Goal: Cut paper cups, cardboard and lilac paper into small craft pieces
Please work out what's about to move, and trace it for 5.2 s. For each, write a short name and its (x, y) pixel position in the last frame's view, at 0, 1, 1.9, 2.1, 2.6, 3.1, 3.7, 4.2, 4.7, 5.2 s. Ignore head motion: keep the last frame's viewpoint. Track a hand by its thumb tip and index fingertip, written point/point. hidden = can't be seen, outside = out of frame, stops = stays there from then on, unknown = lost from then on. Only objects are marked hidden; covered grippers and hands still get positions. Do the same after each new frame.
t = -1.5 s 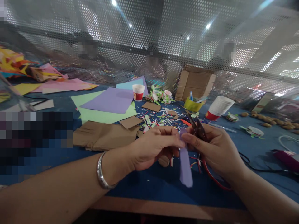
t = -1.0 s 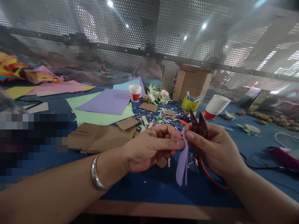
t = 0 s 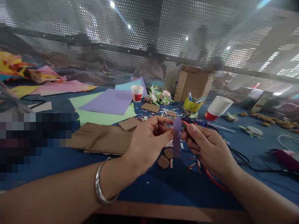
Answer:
lilac paper strips: (177, 138) (183, 145) (174, 140) (175, 148) (174, 145) (169, 125) (173, 132) (173, 128) (175, 122) (178, 122)
red-handled scissors: (205, 159) (203, 159) (203, 159) (202, 152) (203, 151) (203, 151) (203, 155) (203, 157) (203, 160) (204, 161)
left hand: (184, 130)/(174, 123) (189, 137)/(180, 133) (179, 132)/(174, 125) (178, 140)/(174, 129) (180, 143)/(176, 128) (169, 125)/(161, 117) (178, 135)/(171, 126) (177, 131)/(173, 133) (173, 129)/(172, 129) (176, 132)/(172, 129)
right hand: (187, 124)/(183, 140) (185, 127)/(191, 145) (187, 124)/(184, 136) (179, 133)/(184, 136) (182, 130)/(185, 133) (183, 127)/(185, 133) (177, 135)/(179, 140) (182, 130)/(179, 136) (180, 131)/(179, 143) (180, 132)/(180, 146)

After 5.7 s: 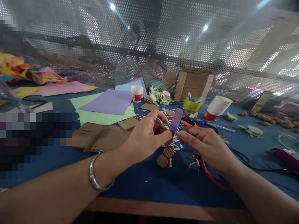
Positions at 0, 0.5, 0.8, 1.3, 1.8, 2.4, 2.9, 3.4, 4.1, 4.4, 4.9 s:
lilac paper strips: (175, 124) (179, 122) (176, 125) (176, 125) (174, 129) (165, 119) (164, 140) (164, 140) (178, 160) (177, 150) (173, 135)
red-handled scissors: (203, 161) (203, 159) (203, 160) (203, 160) (203, 160) (203, 162) (203, 162) (203, 162) (205, 167) stops
left hand: (172, 133)/(167, 124) (174, 132)/(169, 122) (172, 134)/(183, 126) (169, 136)/(188, 120) (169, 137)/(186, 120) (165, 131)/(172, 115) (166, 135)/(173, 135) (166, 144)/(171, 141) (176, 168)/(178, 158) (173, 158)/(176, 149) (175, 144)/(172, 137)
right hand: (179, 133)/(183, 147) (179, 133)/(184, 147) (179, 133)/(179, 144) (178, 134)/(179, 145) (179, 135)/(194, 148) (186, 122)/(190, 134) (180, 135)/(191, 142) (180, 139)/(190, 143) (182, 145)/(191, 148) (183, 147)/(189, 150) (185, 146)/(187, 145)

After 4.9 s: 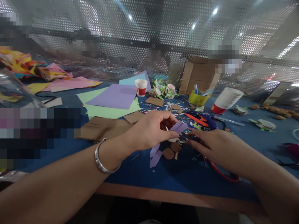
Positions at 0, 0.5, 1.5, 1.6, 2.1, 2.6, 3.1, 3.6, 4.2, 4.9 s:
lilac paper strips: (178, 128) (180, 122) (188, 160) (187, 169) (180, 163) (177, 162) stops
red-handled scissors: (211, 158) (205, 146) stops
white paper cup bottom: (160, 131) (160, 131) (160, 131) (160, 131) (160, 131) (160, 131) (161, 131) (175, 130) (164, 118) (163, 126)
white paper cup bottom: (173, 138) (173, 138) (173, 138) (173, 138) (173, 138) (173, 138) (173, 138) (182, 129) (178, 130) (178, 130)
left hand: (181, 137)/(178, 130) (185, 131)/(176, 125) (184, 173)/(186, 164) (181, 179)/(187, 166) (184, 167)/(185, 155) (154, 114)/(155, 116) (165, 133)/(163, 123) (169, 147)/(167, 128) (160, 125)/(162, 114) (167, 131)/(170, 124)
right hand: (190, 140)/(192, 139) (196, 127)/(196, 132) (191, 156)/(198, 161) (193, 156)/(201, 162) (195, 165)/(188, 164) (197, 171)/(182, 165) (208, 171)/(197, 163) (207, 159)/(198, 157) (208, 124)/(206, 126) (199, 122)/(202, 123)

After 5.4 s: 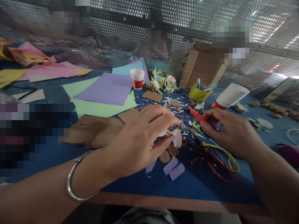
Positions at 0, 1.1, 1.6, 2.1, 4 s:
lilac paper strips: (174, 169) (174, 169) (179, 165) stops
orange marker: (200, 118) (218, 171) (218, 180) (218, 186) (216, 183)
left hand: (171, 134)/(179, 126) (189, 166)/(186, 164) (171, 186)/(169, 185) (176, 191)/(172, 189) (175, 195)/(171, 190)
right hand: (199, 123)/(203, 122) (196, 166)/(194, 165) unknown

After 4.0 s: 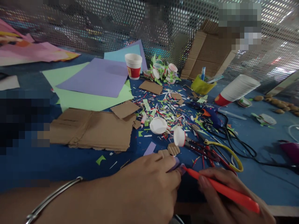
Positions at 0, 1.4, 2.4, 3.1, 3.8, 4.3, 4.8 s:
orange marker: (222, 189) (218, 179) (218, 180) (219, 179) (223, 181) (220, 179) (216, 178)
left hand: (175, 200)/(171, 194) (175, 202)/(166, 201) unknown
right hand: (205, 177)/(201, 176) (201, 171)/(199, 172) (200, 171)/(197, 173) (204, 170)/(200, 171) (207, 170)/(203, 172) unknown

